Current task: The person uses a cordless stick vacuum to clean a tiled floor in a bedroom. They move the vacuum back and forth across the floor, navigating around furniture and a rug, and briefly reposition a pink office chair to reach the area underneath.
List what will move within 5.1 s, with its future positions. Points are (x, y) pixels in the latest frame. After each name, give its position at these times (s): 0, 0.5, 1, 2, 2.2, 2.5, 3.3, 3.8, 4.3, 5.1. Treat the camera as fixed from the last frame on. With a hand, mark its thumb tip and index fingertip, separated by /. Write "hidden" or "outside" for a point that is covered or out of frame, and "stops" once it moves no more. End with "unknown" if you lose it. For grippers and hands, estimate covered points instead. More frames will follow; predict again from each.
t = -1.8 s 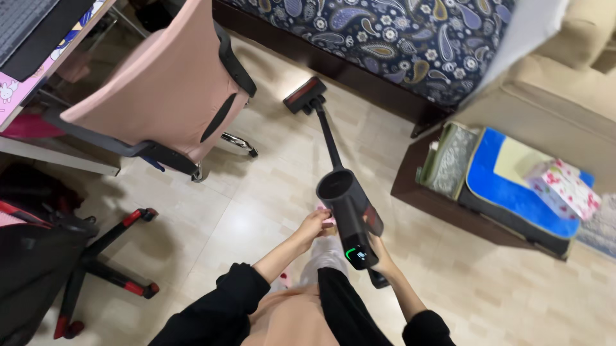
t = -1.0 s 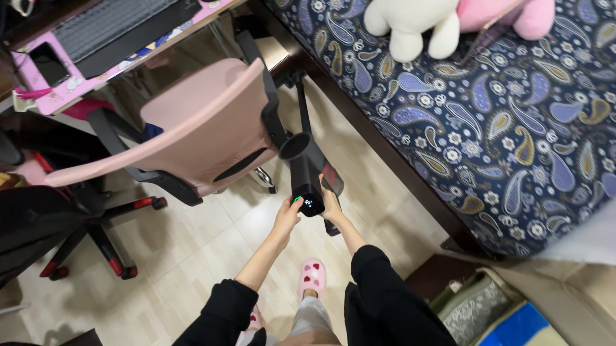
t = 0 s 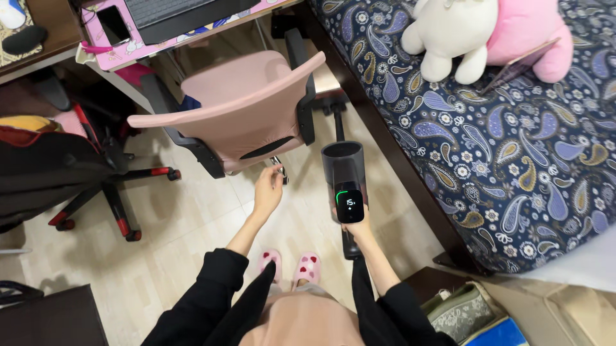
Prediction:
dark gray cordless stick vacuum: (344, 166) (344, 194) (351, 227) (416, 338) (431, 345) outside outside (339, 257) (302, 193) (310, 245)
pink office chair: (241, 115) (248, 135) (243, 167) outside outside outside outside outside outside hidden
left hand: (280, 176)/(280, 167) (229, 130)/(218, 116) (233, 160)/(220, 153) outside outside outside outside (284, 345)/(263, 331) (299, 286)/(292, 269) (295, 221)/(304, 234)
right hand: (334, 211)/(338, 209) (330, 218)/(337, 221) (336, 247)/(345, 248) outside outside outside outside (352, 306)/(358, 305) (312, 234)/(316, 235) (295, 298)/(300, 304)

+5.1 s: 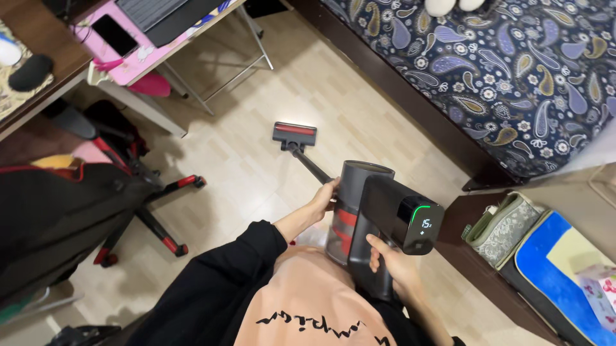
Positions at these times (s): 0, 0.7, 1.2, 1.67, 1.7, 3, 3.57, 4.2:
dark gray cordless stick vacuum: (364, 192) (332, 131) (321, 80) (323, 67) (325, 69) (312, 71) (310, 78) (314, 76)
left hand: (338, 177)/(348, 190) (311, 126)/(320, 135) (305, 84)/(305, 86) (311, 71)/(318, 79) (313, 73)/(319, 80) (299, 87)/(308, 94) (299, 92)/(303, 98) (302, 92)/(305, 97)
right hand: (370, 238)/(375, 242) (326, 175)/(330, 181) (317, 125)/(317, 127) (323, 117)/(326, 118) (325, 120)/(328, 120) (327, 104)/(317, 79) (326, 115)/(316, 87) (328, 114)/(320, 86)

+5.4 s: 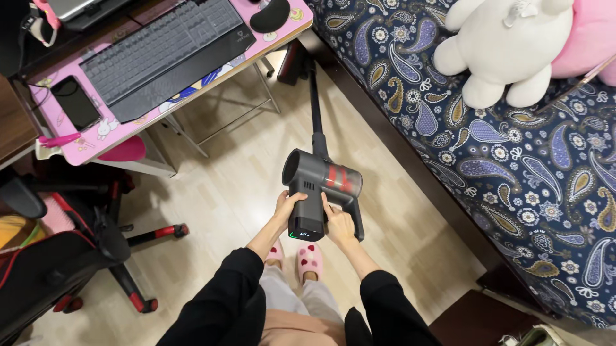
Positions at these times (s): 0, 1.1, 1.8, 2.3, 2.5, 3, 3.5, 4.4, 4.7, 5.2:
dark gray cordless stick vacuum: (316, 175) (318, 149) (315, 140) (324, 142) (324, 143) (309, 132) (313, 134) (298, 123) (299, 122) (304, 133)
left hand: (304, 195)/(298, 192) (307, 171)/(322, 177) (310, 168)/(323, 175) (320, 170)/(325, 182) (319, 170)/(323, 181) (301, 160)/(308, 167) (304, 163)/(304, 168) (283, 157)/(290, 158) (284, 153)/(291, 156) (291, 166)/(297, 168)
right hand: (330, 222)/(324, 193) (343, 179)/(326, 163) (343, 168)/(323, 150) (338, 172)/(333, 153) (338, 178)/(332, 151) (329, 167)/(310, 142) (324, 168)/(318, 141) (316, 158)/(302, 135) (314, 157)/(304, 132) (319, 167)/(310, 143)

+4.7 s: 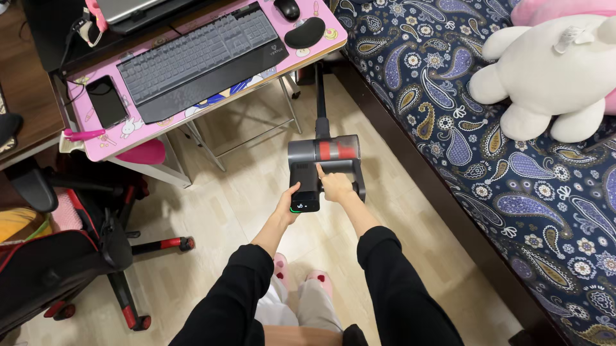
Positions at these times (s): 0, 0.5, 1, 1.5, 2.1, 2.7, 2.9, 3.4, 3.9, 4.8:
dark gray cordless stick vacuum: (317, 153) (320, 164) (331, 206) (326, 245) (316, 228) (320, 304) (320, 313) (316, 254) (260, 258) (318, 244)
left hand: (298, 183)/(305, 187) (304, 197)/(310, 199) (312, 245)/(317, 247) (299, 265)/(304, 279) (302, 258)/(296, 251) (283, 330)/(288, 322) (282, 341)/(285, 331) (273, 315)/(275, 301) (225, 274)/(228, 254) (259, 279)/(265, 268)
right hand: (329, 190)/(320, 163) (333, 200)/(326, 175) (345, 251)/(336, 220) (334, 298)/(338, 255) (299, 272)/(328, 246) outside outside (285, 292)/(284, 292) (249, 293)/(245, 303) (290, 268)/(287, 276)

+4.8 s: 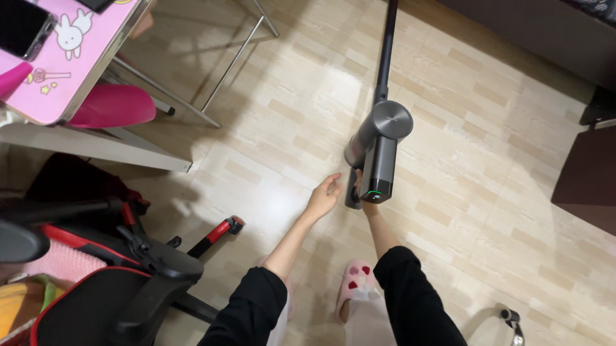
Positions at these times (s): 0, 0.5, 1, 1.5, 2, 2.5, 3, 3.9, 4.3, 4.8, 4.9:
dark gray cordless stick vacuum: (382, 130) (367, 131) (344, 157) (371, 103) (362, 131) (357, 174) (387, 140) (426, 126) (418, 131) (376, 137) (361, 143)
left hand: (341, 186)/(339, 174) (329, 196)/(332, 184) (314, 218)/(318, 217) (339, 158)/(334, 159) (330, 182)/(335, 179) (328, 229)/(333, 229) (362, 182)/(355, 178) (393, 155)/(384, 144) (382, 158)/(375, 147) (345, 170)/(337, 160) (334, 181)/(325, 171)
right hand: (362, 166)/(360, 176) (343, 176)/(343, 186) (325, 188)/(325, 198) (349, 139)/(349, 144) (338, 168)/(340, 172) (338, 213)/(340, 218) (382, 172)/(381, 176) (418, 152)/(408, 158) (405, 156)/(397, 161) (370, 162)/(361, 171) (360, 169)/(352, 178)

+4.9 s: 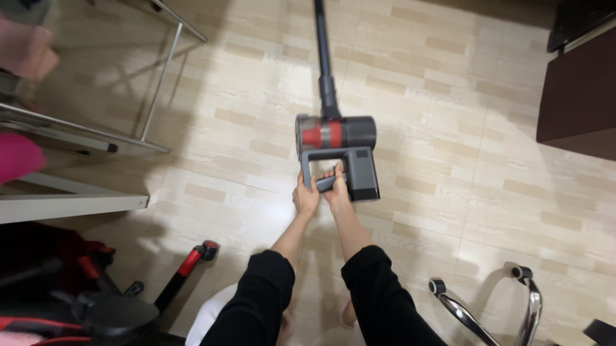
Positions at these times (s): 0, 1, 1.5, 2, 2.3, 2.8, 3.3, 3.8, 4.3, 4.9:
dark gray cordless stick vacuum: (337, 134) (327, 152) (359, 168) (437, 174) (494, 173) (598, 173) (591, 173) (588, 175) (560, 153) (583, 159)
left hand: (314, 178)/(303, 169) (323, 216)/(301, 190) (340, 229)/(307, 194) (401, 220)/(372, 179) (449, 216)/(419, 171) (528, 207)/(505, 160) (516, 212)/(496, 183) (529, 240)/(512, 232) (510, 199)/(502, 196) outside/(562, 164)
right hand: (341, 161)/(334, 172) (353, 183)/(351, 195) (384, 201)/(376, 215) (452, 211)/(438, 220) (501, 213)/(482, 220) (602, 213)/(579, 221) (606, 208)/(591, 217) (576, 237)/(584, 244) (515, 211)/(533, 210) (509, 200)/(515, 200)

